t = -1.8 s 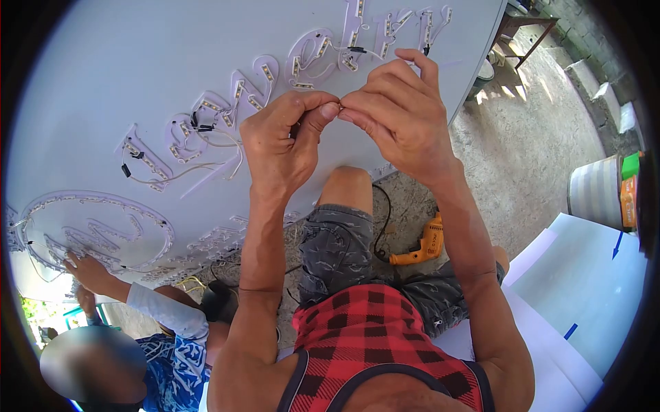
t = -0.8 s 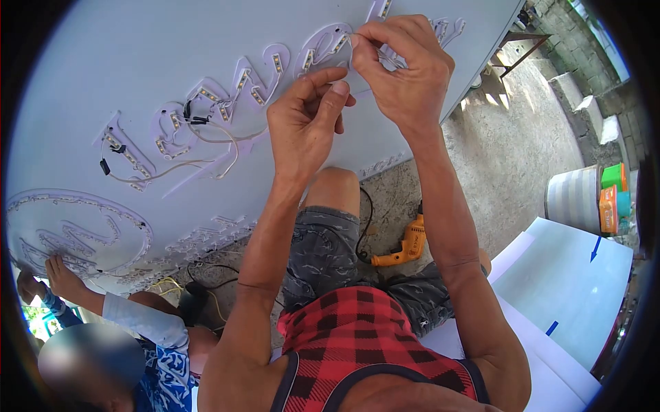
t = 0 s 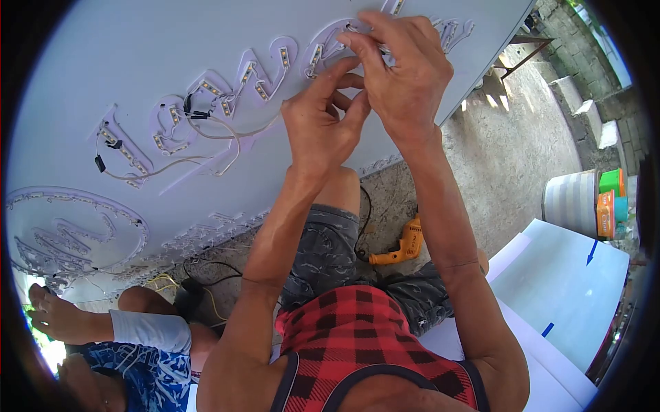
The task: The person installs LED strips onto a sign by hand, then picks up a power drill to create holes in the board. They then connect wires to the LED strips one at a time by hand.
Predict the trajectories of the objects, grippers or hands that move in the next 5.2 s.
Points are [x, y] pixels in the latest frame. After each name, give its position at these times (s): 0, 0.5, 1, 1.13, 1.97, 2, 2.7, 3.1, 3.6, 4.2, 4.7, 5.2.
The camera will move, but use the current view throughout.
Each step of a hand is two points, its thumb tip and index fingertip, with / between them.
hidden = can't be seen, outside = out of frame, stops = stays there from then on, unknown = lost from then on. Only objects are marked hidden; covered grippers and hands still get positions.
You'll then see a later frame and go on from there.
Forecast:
short white wire: [359, 43] [366, 45] [377, 39] [395, 40] [402, 99] [399, 96] [376, 53] [378, 46] [377, 49] [376, 45] [389, 54] [402, 56]
left hand: [360, 91]/[356, 64] [380, 91]/[374, 79] [388, 87]/[380, 65] [389, 87]/[382, 61] [398, 80]/[405, 68] [393, 73]/[400, 61] [360, 43]/[374, 46] [364, 41]/[374, 39] [357, 38]/[375, 42] [354, 31]/[376, 41] [350, 48]/[367, 49] [361, 61]/[353, 38]
right hand: [349, 38]/[358, 37] [358, 37]/[359, 31] [355, 39]/[366, 19] [360, 46]/[374, 20] [414, 58]/[416, 15] [413, 66]/[427, 23] [379, 62]/[386, 48] [383, 53]/[388, 39] [384, 51]/[388, 41] [382, 49]/[388, 39] [374, 40]/[379, 34] [378, 42]/[387, 41]

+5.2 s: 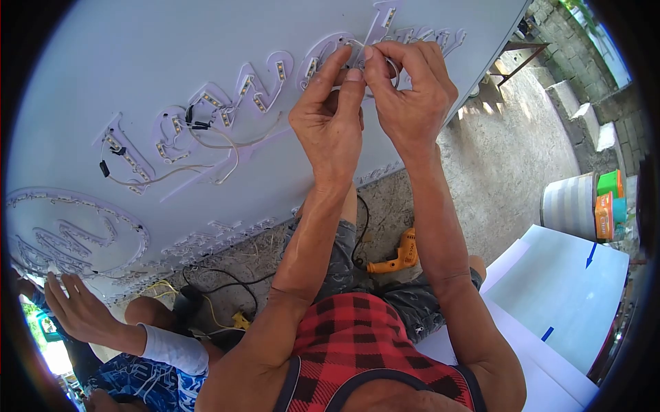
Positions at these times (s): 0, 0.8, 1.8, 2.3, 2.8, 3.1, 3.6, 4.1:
short white wire: [393, 68] [389, 72] [372, 50] [348, 58] [360, 48] [360, 49] [360, 50] [360, 45]
left hand: [354, 74]/[347, 51] [353, 79]/[341, 50] [348, 83]/[336, 69] [335, 60]/[332, 42] [335, 64]/[342, 42] stops
right hand: [370, 55]/[378, 53] [362, 59]/[372, 56] [368, 64]/[381, 52] [355, 56]/[359, 48] [362, 72]/[379, 54] [349, 49]/[351, 38] [365, 66]/[377, 50] [374, 58]/[373, 44]

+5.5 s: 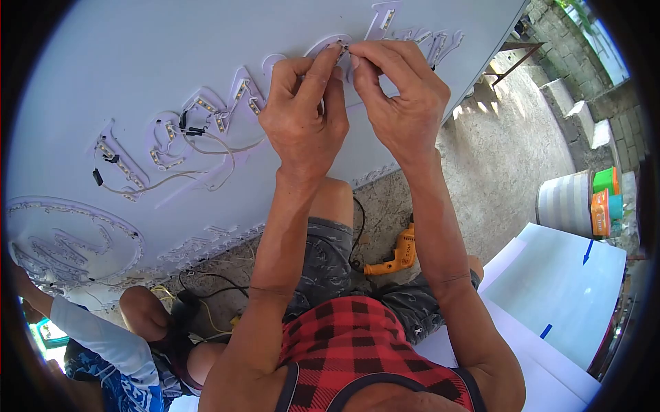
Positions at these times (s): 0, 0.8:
short white wire: [346, 49] [336, 59]
right hand: [359, 62]/[358, 51] [343, 57]/[358, 41]

